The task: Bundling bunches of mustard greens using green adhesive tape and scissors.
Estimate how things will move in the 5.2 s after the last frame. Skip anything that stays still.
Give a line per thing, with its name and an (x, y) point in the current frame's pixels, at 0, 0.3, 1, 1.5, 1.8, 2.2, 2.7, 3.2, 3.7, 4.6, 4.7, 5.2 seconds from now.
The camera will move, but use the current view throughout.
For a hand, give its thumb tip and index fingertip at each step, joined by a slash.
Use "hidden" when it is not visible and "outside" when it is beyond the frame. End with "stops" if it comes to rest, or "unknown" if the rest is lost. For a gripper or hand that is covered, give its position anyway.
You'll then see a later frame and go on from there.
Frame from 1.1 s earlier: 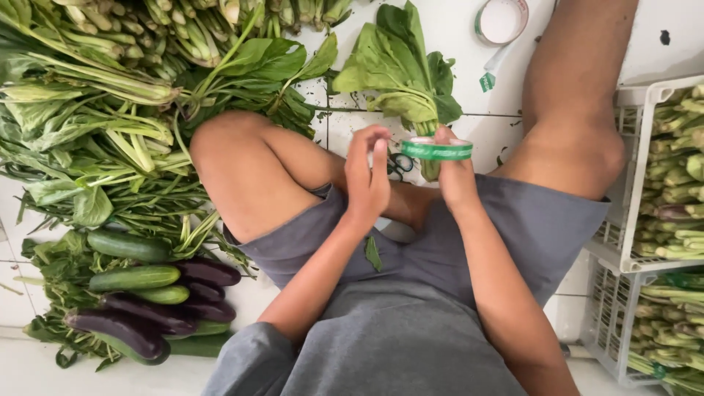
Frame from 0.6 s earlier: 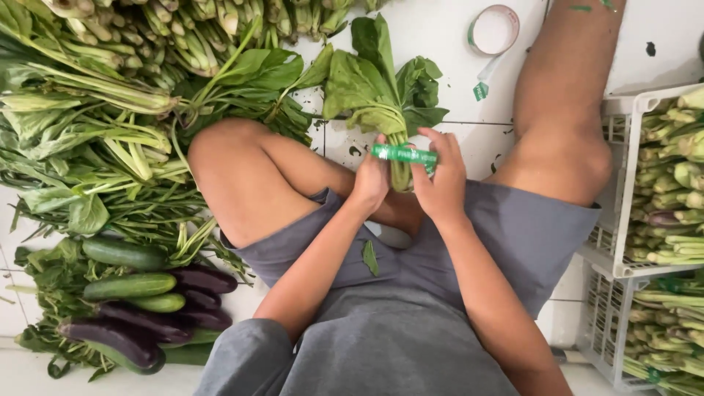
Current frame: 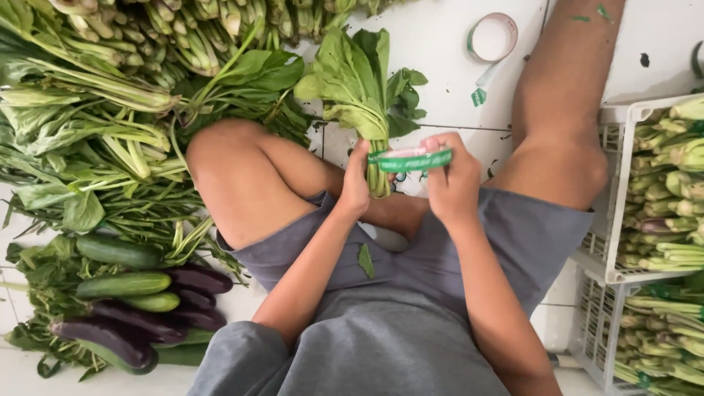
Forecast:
bunch of mustard greens: (363, 105) (360, 105) (358, 101) (352, 103) (349, 105) (339, 109) (346, 113) (350, 116) (360, 122) (349, 121) (348, 118) (391, 160)
green tape roll: (416, 160) (425, 147) (423, 147) (405, 141) (403, 147) (387, 155) (388, 167) (390, 172) (401, 184) (434, 153) stops
black and blue scissors: (398, 176) (398, 176) (398, 176) (398, 176) (388, 178) (399, 202) (387, 233) (383, 230) (378, 229) (390, 214) (389, 211) (425, 234)
left hand: (353, 138)/(390, 157) (376, 153)/(377, 129) (380, 155)/(369, 126) (374, 148)/(366, 127) (370, 147)/(367, 134) (350, 144)/(352, 139) (354, 151)/(357, 137) (360, 157)/(362, 134) (370, 159)/(374, 152) (361, 157)/(361, 149) (362, 155)/(364, 145) (396, 217)/(406, 199)
right hand: (433, 141)/(426, 150) (429, 133)/(418, 143) (436, 143)/(427, 156) (420, 170)/(418, 156) (396, 190)/(394, 167) (398, 217)/(409, 199) (392, 233)/(378, 215) (386, 215)/(379, 214) (377, 214)/(375, 209) (392, 208)/(398, 204) (391, 207)/(398, 203) (445, 172)/(417, 159)

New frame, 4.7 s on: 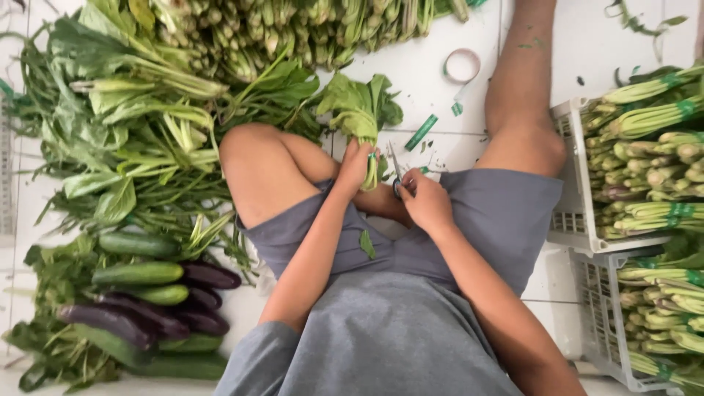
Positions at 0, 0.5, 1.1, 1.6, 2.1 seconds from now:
bunch of mustard greens: (359, 118) (398, 134) (522, 154) (597, 150) (662, 234)
black and blue scissors: (398, 177) (431, 185) stops
left hand: (372, 148)/(373, 141) (405, 184)/(412, 171) (497, 227)/(485, 207) (560, 192)/(574, 172) (592, 233)/(603, 238)
right hand: (399, 190)/(405, 187) (444, 149)/(419, 146) (561, 164)/(526, 139) (509, 193)/(564, 169) (587, 181)/(640, 179)

